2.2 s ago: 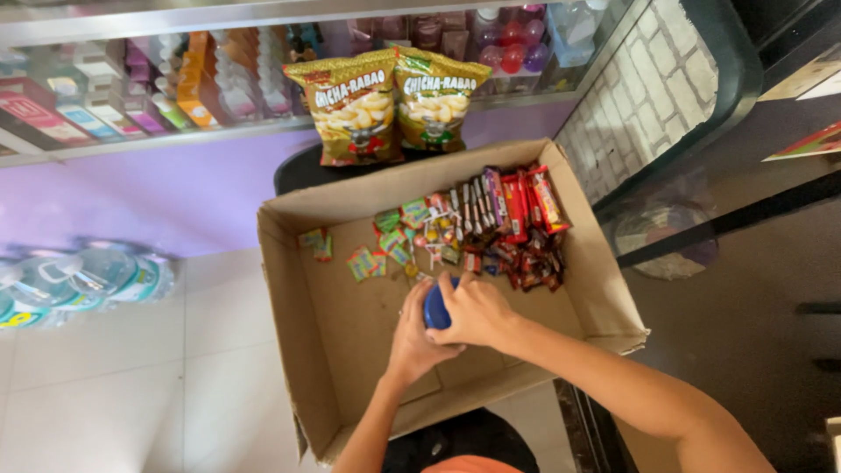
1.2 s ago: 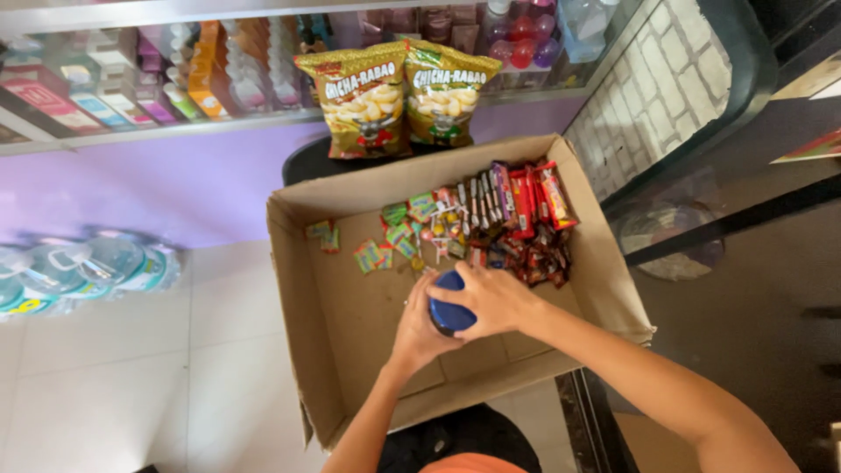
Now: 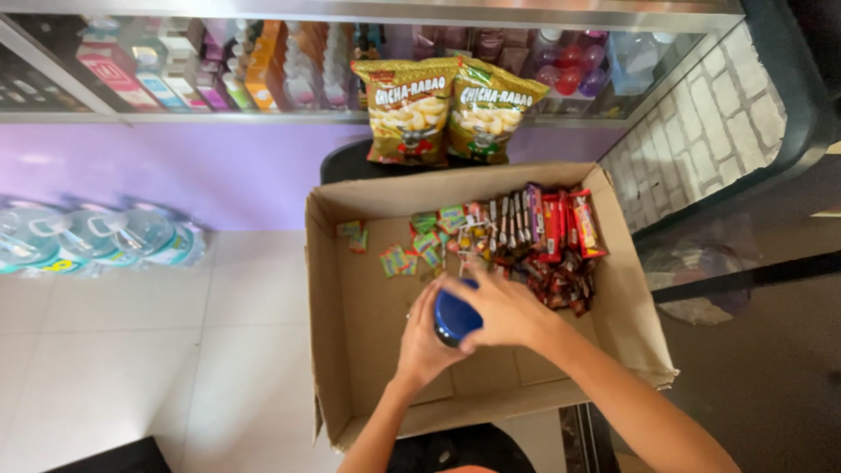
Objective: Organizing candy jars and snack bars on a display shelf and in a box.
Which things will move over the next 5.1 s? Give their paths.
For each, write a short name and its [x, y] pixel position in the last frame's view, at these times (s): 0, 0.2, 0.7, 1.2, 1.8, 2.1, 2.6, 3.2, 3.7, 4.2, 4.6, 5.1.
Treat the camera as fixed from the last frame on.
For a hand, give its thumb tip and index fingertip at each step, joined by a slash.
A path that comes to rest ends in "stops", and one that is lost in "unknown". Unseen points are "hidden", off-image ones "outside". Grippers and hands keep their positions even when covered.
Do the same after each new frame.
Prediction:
clear candy jar with blue lid and blue label: [455, 317] [451, 313] [449, 308] [451, 308] [461, 317] [433, 304] [401, 284] [397, 120] outside outside outside outside
left hand: [469, 350]/[437, 283] [469, 347]/[434, 282] [467, 343]/[430, 285] [473, 341]/[430, 285] [457, 341]/[426, 289] [421, 349]/[408, 274] [385, 351]/[405, 254] [341, 131]/[359, 97] outside outside outside outside
right hand: [459, 340]/[459, 268] [463, 340]/[429, 295] [458, 346]/[428, 288] [449, 343]/[443, 278] [441, 339]/[489, 298] [416, 322]/[460, 291] [379, 327]/[478, 262] [369, 178]/[505, 142] outside outside outside outside

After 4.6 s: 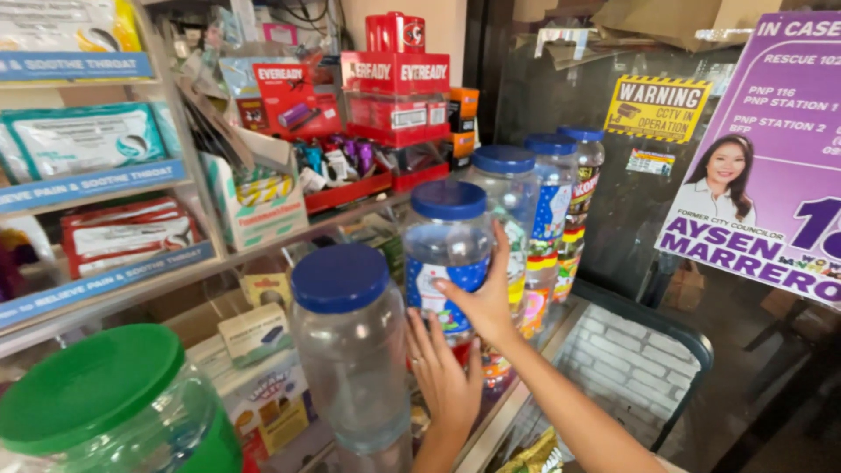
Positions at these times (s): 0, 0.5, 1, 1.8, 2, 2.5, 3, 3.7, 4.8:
clear candy jar with blue lid and blue label: [448, 259] [423, 251] [425, 251] [423, 287] stops
bunch of red Beng-Beng bars: outside outside outside outside outside outside outside [644, 470] [685, 461]
left hand: [476, 341]/[432, 312] [457, 341]/[444, 322] [456, 343]/[452, 321] outside outside outside outside outside outside
right hand: [438, 282]/[496, 221] [416, 293]/[481, 218] [429, 297]/[484, 221] outside outside outside outside outside outside/[671, 466]

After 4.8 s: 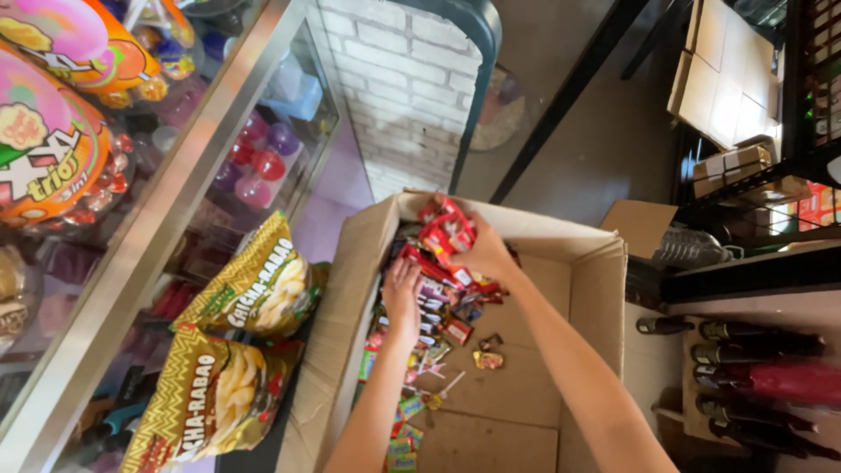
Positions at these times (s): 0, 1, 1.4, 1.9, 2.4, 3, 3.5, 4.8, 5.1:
bunch of red Beng-Beng bars: [445, 234] [400, 289] [390, 293] outside outside hidden hidden hidden hidden
left hand: [410, 271]/[401, 259] [402, 279]/[396, 261] [401, 283]/[394, 264] [309, 449]/[288, 389] outside unknown
right hand: [450, 260]/[461, 218] [433, 256]/[431, 242] [452, 217]/[448, 207] [342, 392]/[302, 367] outside unknown

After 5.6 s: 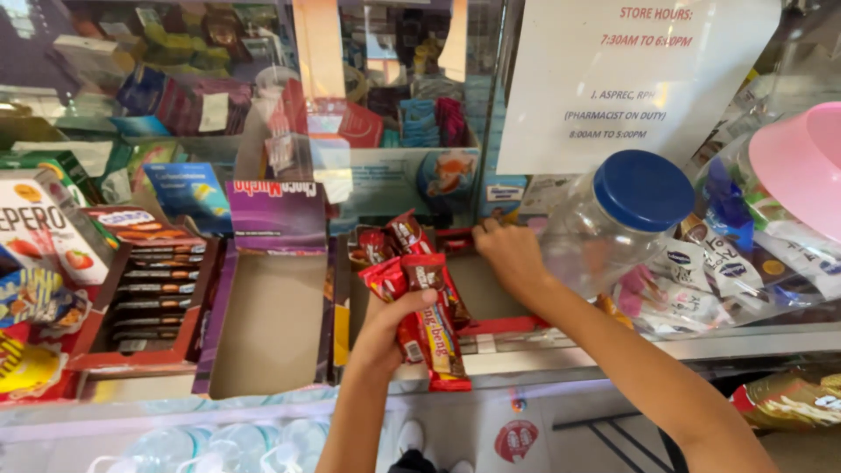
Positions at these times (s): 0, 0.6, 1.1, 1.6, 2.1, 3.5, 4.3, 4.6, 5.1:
bunch of red Beng-Beng bars: [417, 300] [409, 294] [403, 284] [403, 285] [398, 284] [394, 299] stops
red Beng-Beng bar: hidden [444, 310] [459, 260] [459, 245] [455, 249] hidden hidden hidden hidden
red Beng-Beng bar: hidden hidden hidden hidden hidden [457, 275] [457, 257] [460, 257] hidden
left hand: [429, 295]/[425, 268] [428, 289]/[417, 255] [429, 277]/[414, 251] [421, 281]/[407, 257] [418, 280]/[406, 254] [418, 281]/[413, 258] [416, 280]/[409, 259] [415, 275]/[410, 260] [418, 271]/[409, 253]
right hand: [490, 241]/[486, 239] [430, 326]/[426, 231] [454, 274]/[448, 231] [481, 250]/[467, 237] [476, 254]/[471, 251] [477, 284]/[468, 272] [479, 260]/[473, 252] [482, 267]/[476, 255] [432, 285]/[431, 264]

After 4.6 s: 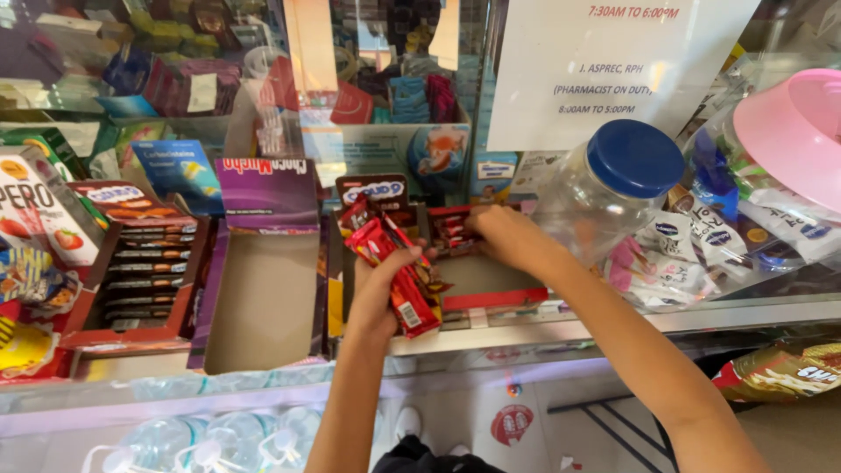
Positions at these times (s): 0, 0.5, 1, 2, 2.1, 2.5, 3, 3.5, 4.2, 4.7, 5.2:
bunch of red Beng-Beng bars: [393, 268] [396, 267] [389, 273] [391, 274] [390, 274] [393, 276] [398, 272] [373, 243] [389, 252] [389, 251] [398, 265]
red Beng-Beng bar: hidden [426, 235] [467, 243] [464, 243] [461, 242] [459, 250] hidden hidden hidden hidden hidden
red Beng-Beng bar: hidden hidden hidden hidden hidden hidden hidden [417, 255] [467, 277] [441, 277] [466, 254]
left hand: [415, 251]/[409, 236] [418, 246]/[409, 229] [405, 245]/[404, 243] [394, 243]/[400, 241] [394, 246]/[399, 243] [392, 245]/[398, 243] [382, 242]/[406, 245] [375, 242]/[365, 216] [433, 258]/[401, 230] [414, 246]/[411, 236] [389, 241]/[399, 233]
right hand: [480, 246]/[474, 235] [431, 259]/[430, 239] [496, 260]/[491, 252] [475, 268]/[479, 270] [475, 269]/[479, 271] [480, 253]/[475, 254] [444, 255]/[453, 250] [426, 278]/[424, 250] [473, 265]/[457, 262] [466, 281]/[466, 251] [485, 266]/[483, 246]

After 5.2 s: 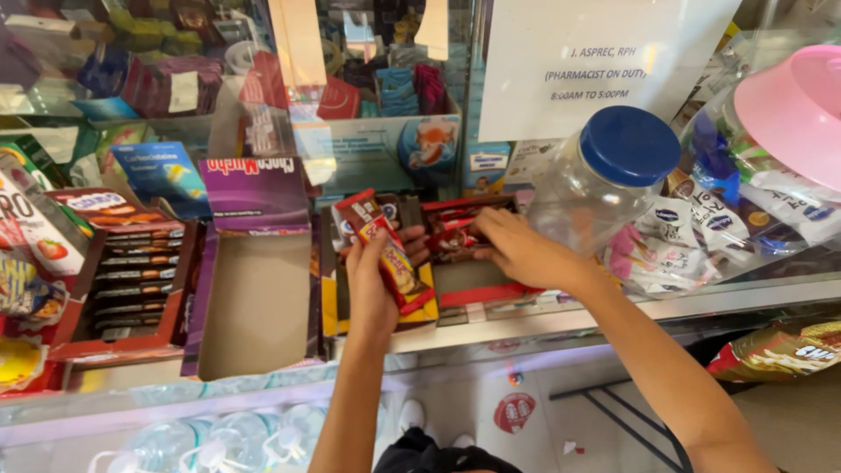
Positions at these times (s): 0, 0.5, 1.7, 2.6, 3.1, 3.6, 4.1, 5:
bunch of red Beng-Beng bars: [390, 255] [391, 256] [463, 248] [475, 240] [475, 240] [475, 240] [475, 240] hidden
yellow and brown Cloud 9 Overload display box: [352, 265] [352, 265] [352, 265] [352, 265] [352, 265] [352, 265] [361, 272] [461, 265]
left hand: [382, 232]/[392, 223] [369, 238]/[397, 227] [458, 264]/[455, 246] [457, 249]/[455, 223] [474, 239]/[484, 197] [392, 249]/[336, 177] [366, 220]/[359, 209] [440, 217]/[439, 188]
right hand: [479, 255]/[477, 235] [471, 263]/[476, 263] [485, 256]/[480, 246] [481, 264]/[477, 215] [493, 259]/[483, 221] [479, 255]/[484, 216] [410, 248]/[405, 206] [526, 180]/[525, 165]

